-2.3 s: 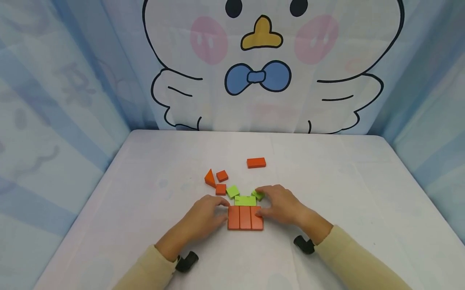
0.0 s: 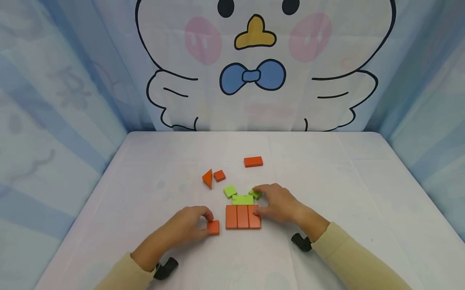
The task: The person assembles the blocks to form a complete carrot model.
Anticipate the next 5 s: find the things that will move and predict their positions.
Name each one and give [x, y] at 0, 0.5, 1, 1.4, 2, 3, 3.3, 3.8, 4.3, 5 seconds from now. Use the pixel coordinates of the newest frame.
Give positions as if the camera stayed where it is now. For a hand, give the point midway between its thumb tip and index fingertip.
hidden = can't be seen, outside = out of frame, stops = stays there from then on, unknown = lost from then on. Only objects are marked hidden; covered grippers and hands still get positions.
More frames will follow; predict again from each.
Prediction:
small orange square block: [214, 227] [230, 239] [236, 236] stops
left hand: [214, 227] [231, 238] [236, 236] [236, 234] [235, 231] [222, 173] [222, 174] [223, 175] [223, 177] [221, 185]

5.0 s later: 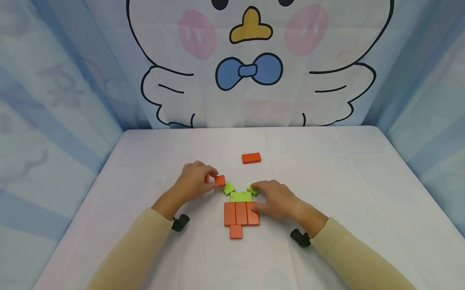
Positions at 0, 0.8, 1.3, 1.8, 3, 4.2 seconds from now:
small orange square block: [220, 180] [236, 215] [245, 226] [249, 231] stops
left hand: [219, 182] [234, 214] [243, 226] [247, 230] [248, 227] [254, 233]

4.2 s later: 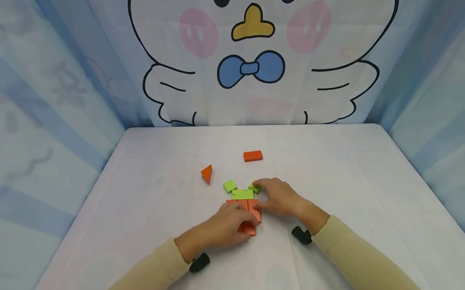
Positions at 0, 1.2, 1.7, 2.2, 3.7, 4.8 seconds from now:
left hand: [255, 230] [239, 222] [239, 223] [240, 223] [249, 225] [238, 205]

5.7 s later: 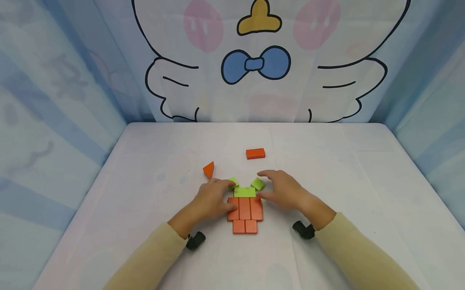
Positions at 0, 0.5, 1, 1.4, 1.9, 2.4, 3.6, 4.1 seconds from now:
orange rectangular block: [256, 154] [256, 154] [255, 153] [257, 155] [262, 158] [266, 173] [247, 240] [246, 240]
right hand: [258, 183] [262, 156] [258, 152] [261, 154] [266, 156] [269, 174] [252, 240] [251, 238]

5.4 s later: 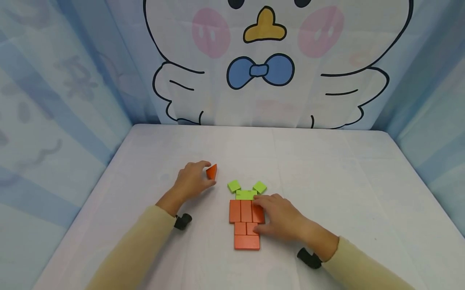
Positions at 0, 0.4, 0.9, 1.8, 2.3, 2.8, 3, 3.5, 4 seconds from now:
orange triangular block: [212, 172] [212, 172] [211, 177] [212, 185] [224, 226] [242, 259] [246, 259] [248, 254] [247, 254]
left hand: [215, 173] [215, 174] [214, 179] [212, 186] [225, 225] [241, 257] [247, 258] [250, 254] [241, 245]

